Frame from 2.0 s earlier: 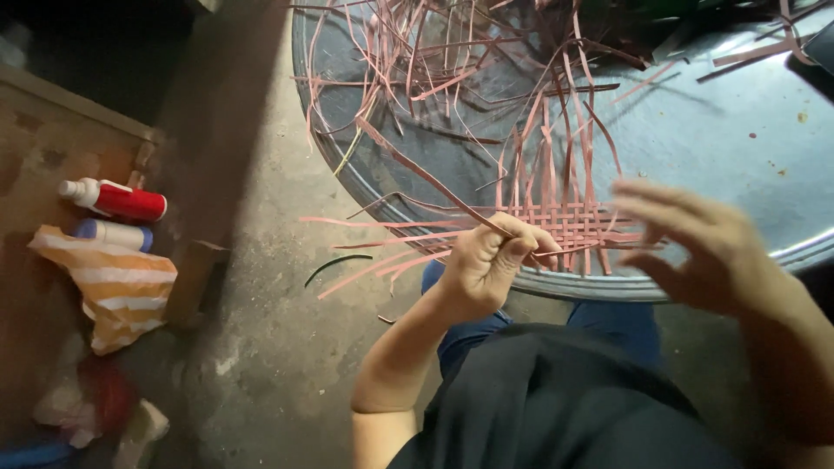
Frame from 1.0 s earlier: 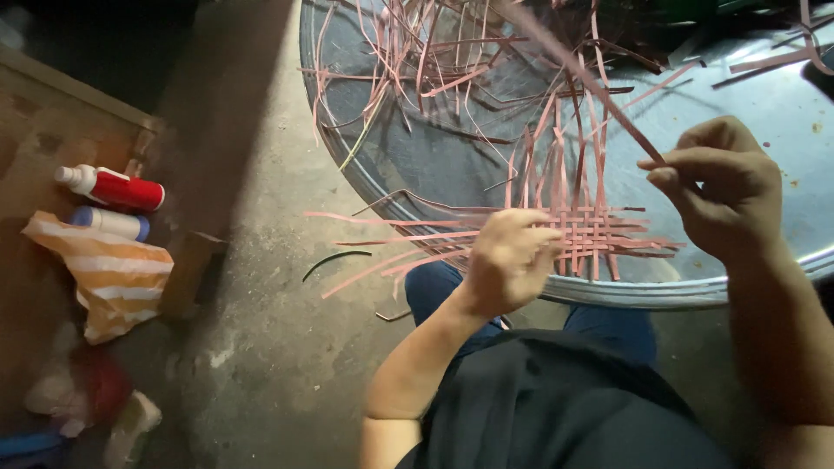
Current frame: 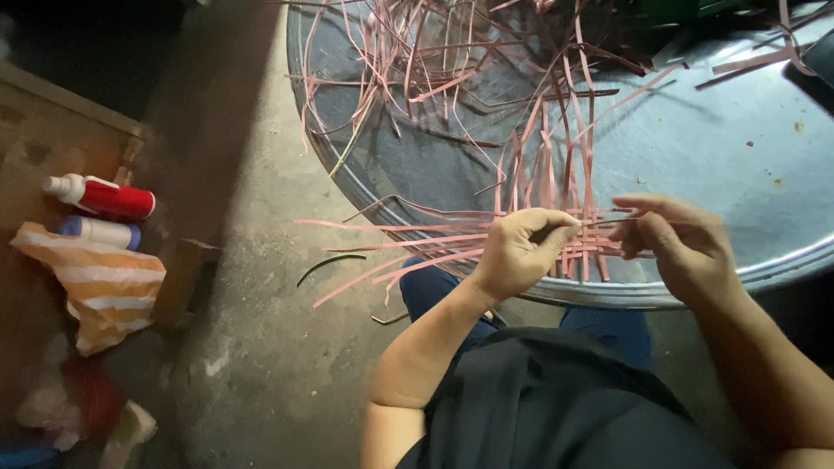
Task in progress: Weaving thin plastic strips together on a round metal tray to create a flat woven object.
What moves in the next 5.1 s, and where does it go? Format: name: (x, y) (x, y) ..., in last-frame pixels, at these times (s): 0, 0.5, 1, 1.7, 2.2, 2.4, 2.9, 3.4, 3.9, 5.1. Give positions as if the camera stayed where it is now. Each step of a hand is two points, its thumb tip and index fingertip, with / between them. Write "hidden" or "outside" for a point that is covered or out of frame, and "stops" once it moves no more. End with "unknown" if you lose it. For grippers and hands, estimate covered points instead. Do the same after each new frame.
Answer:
long pink plastic strip: (678, 219) (682, 198) (753, 162) (744, 150) (739, 163) (736, 165) (737, 180) (729, 162) (726, 159) (759, 258)
left hand: (573, 231)/(578, 220) (571, 230)/(576, 225) (582, 244)/(590, 216) (580, 246)/(588, 211) (581, 249)/(585, 210) (581, 251)/(589, 208) (582, 252)/(592, 207) (588, 254)/(586, 202) (588, 255)/(583, 200) (582, 250)/(598, 218)
right hand: (639, 224)/(614, 218) (600, 224)/(601, 217) (695, 170)/(703, 171) (638, 176)/(636, 178) (639, 184)/(615, 185) (646, 186)/(621, 189) (609, 184)/(597, 187) (625, 195)/(611, 199) (624, 200)/(612, 203) (621, 291)/(620, 263)

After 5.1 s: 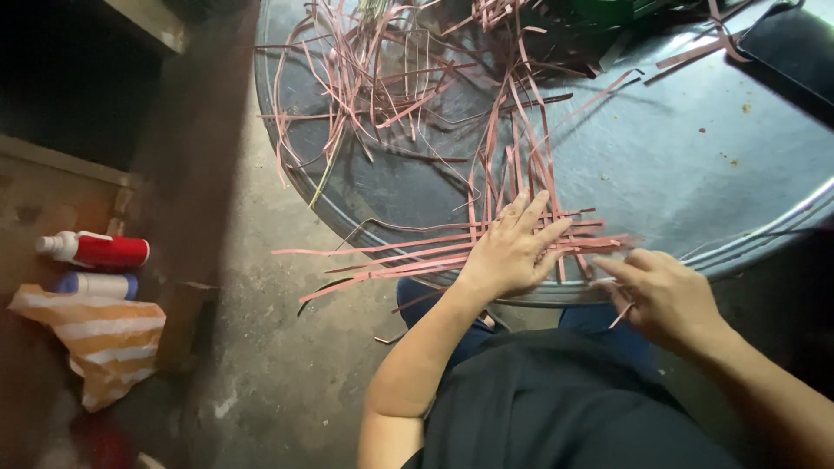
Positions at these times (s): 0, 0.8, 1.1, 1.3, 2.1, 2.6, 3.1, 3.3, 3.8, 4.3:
long pink plastic strip: (723, 241) (710, 259) (707, 257) (707, 255) (715, 169) (718, 167) (710, 164) stops
right hand: (601, 288)/(595, 260) (586, 305)/(565, 269) (579, 295)/(563, 264) (598, 299)/(574, 268) (587, 268)/(578, 199) (582, 265)/(572, 198) (578, 255)/(564, 199) (576, 256)/(563, 200) stops

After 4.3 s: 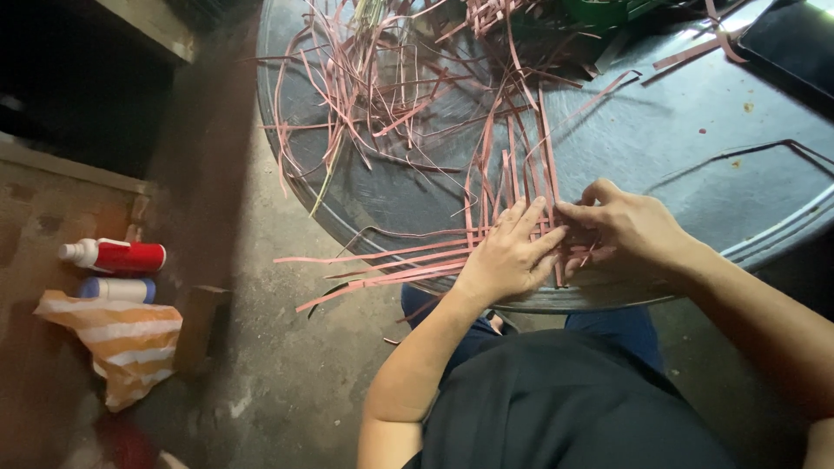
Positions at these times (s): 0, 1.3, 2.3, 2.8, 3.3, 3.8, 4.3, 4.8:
long pink plastic strip: (706, 163) (727, 163) (690, 159) (687, 157) (677, 143) (675, 154) (664, 137) (677, 174)
right hand: (571, 262)/(554, 208) (603, 188)/(592, 167) (590, 170)/(575, 174) (578, 175)/(573, 178) (575, 194)/(574, 197) (563, 195)/(568, 197) (573, 205)/(563, 202) (590, 201)/(588, 200)

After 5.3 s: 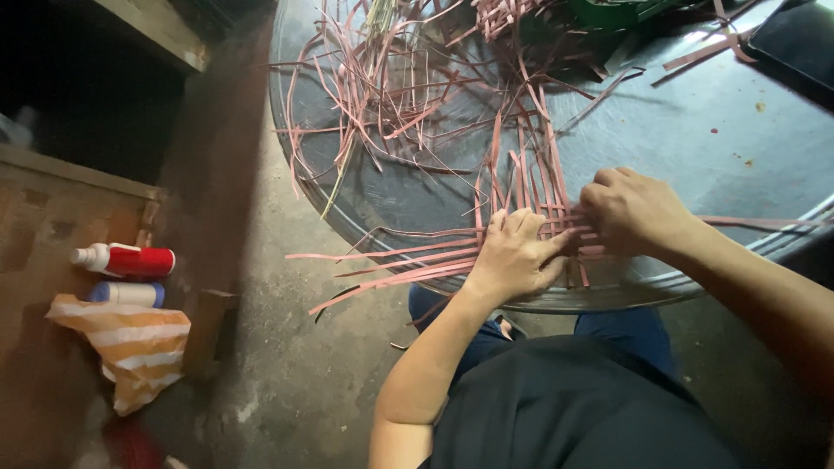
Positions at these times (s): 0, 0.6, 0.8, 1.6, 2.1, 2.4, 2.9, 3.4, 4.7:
long pink plastic strip: (706, 220) (687, 213) (679, 212) (707, 215) (683, 216) (672, 203) (653, 183) (664, 161) (659, 179)
left hand: (565, 257)/(571, 233) (556, 265)/(556, 250) (561, 265)/(562, 248) (554, 271)/(543, 255) (559, 266)/(558, 249) (559, 261)/(569, 240) (559, 271)/(547, 255) (551, 272)/(575, 231) (528, 214)/(528, 197)
right hand: (591, 222)/(594, 210) (554, 202)/(562, 211) (551, 206)/(558, 211) (551, 227)/(550, 199) (561, 211)/(568, 217) (565, 202)/(575, 209) (559, 211)/(562, 205) (559, 185)/(556, 189) (657, 187)/(640, 174)

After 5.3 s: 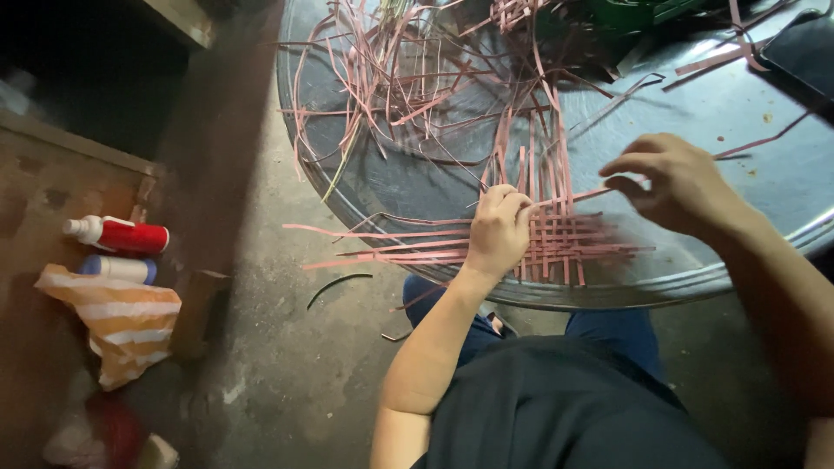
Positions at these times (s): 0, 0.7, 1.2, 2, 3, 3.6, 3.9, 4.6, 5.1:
long pink plastic strip: (671, 172) (677, 179) (682, 164) (688, 161) (693, 159) (689, 162) (687, 159) (686, 162) (694, 158)
left hand: (531, 206)/(528, 208) (522, 206)/(522, 202) (523, 185)/(529, 181) (536, 162)/(529, 151) (536, 120)/(535, 107) (539, 138)/(546, 119) (539, 168)/(548, 154) (523, 175)/(529, 161) (535, 136)/(536, 123)
right hand: (606, 186)/(600, 180) (552, 215)/(537, 200) (553, 213)/(543, 208) stops

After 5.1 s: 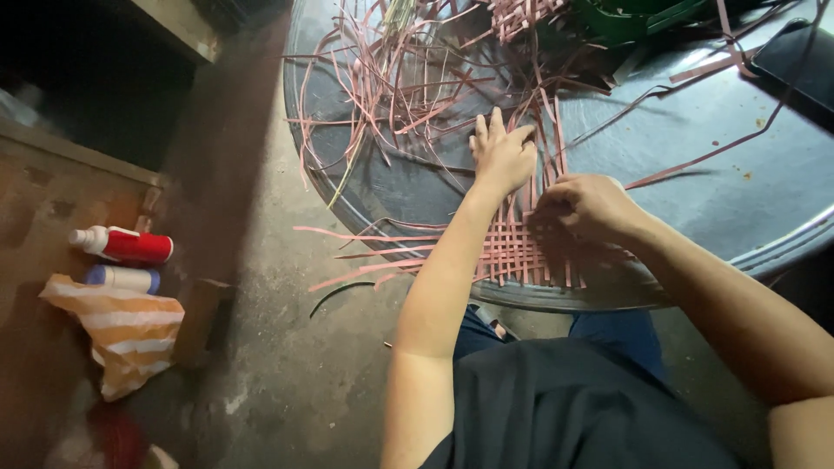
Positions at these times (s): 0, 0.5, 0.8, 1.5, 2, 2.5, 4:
long pink plastic strip: (685, 164) (685, 167) (687, 163) (657, 175) (644, 179) (640, 182) (680, 165)
left hand: (532, 144)/(533, 131) (547, 140)/(542, 135) (546, 139)/(540, 139) (542, 140)/(538, 132) (544, 135)/(540, 134) (540, 140)/(537, 139) (522, 204)/(526, 209)

